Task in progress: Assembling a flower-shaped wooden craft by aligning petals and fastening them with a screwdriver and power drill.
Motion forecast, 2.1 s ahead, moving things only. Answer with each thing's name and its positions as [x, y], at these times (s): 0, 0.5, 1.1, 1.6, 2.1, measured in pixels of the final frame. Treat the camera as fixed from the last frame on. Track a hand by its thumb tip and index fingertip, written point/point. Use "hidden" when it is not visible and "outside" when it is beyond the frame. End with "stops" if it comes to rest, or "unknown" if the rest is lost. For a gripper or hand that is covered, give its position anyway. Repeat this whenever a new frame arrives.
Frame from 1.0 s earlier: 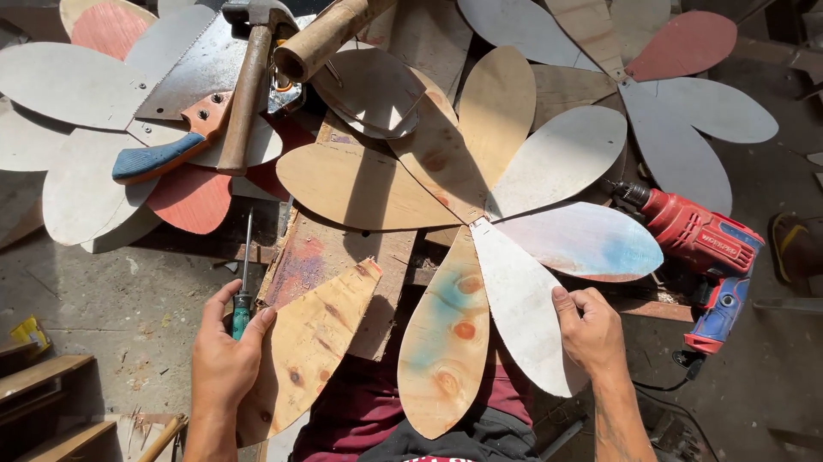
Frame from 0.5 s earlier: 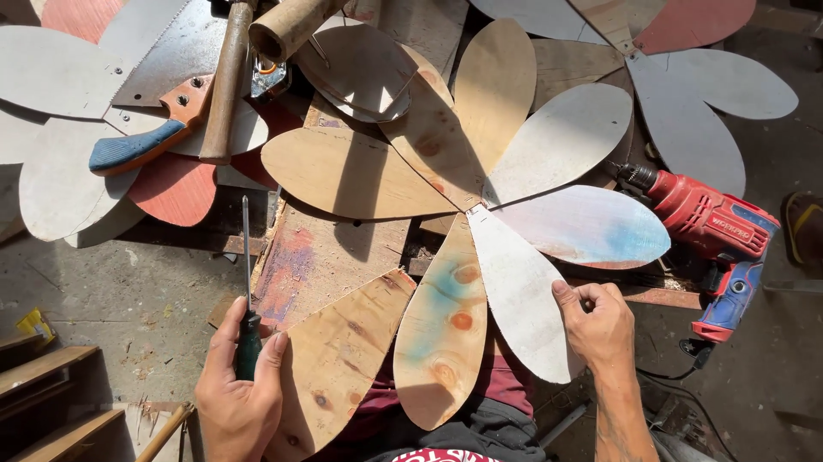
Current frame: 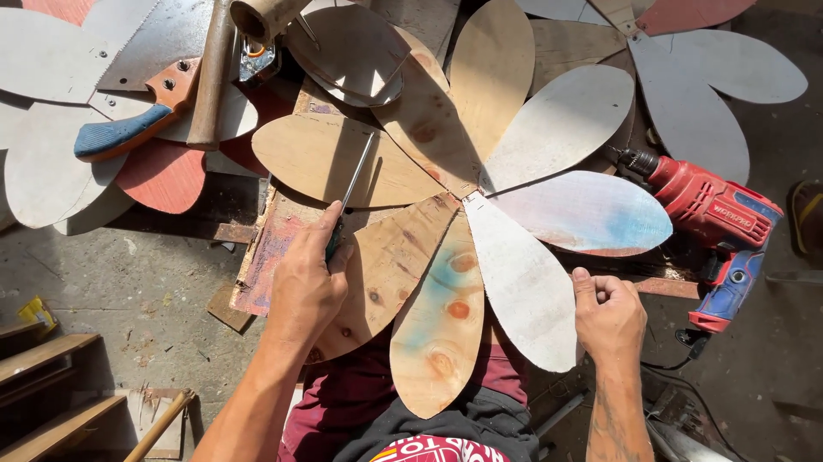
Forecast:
green-handled screwdriver: [347, 200] [373, 211] [371, 211] [325, 241] [365, 226]
knotty plywood petal: [379, 273] [387, 264] [389, 268] [358, 286] [392, 280]
left hand: [348, 249]/[339, 203] [361, 254]/[363, 221] [358, 254]/[353, 218] [319, 280]/[306, 252] [352, 270]/[348, 233]
right hand: [576, 271]/[583, 289] [498, 255]/[501, 246] [435, 244]/[461, 213] [399, 256]/[417, 235] [446, 238]/[445, 256]

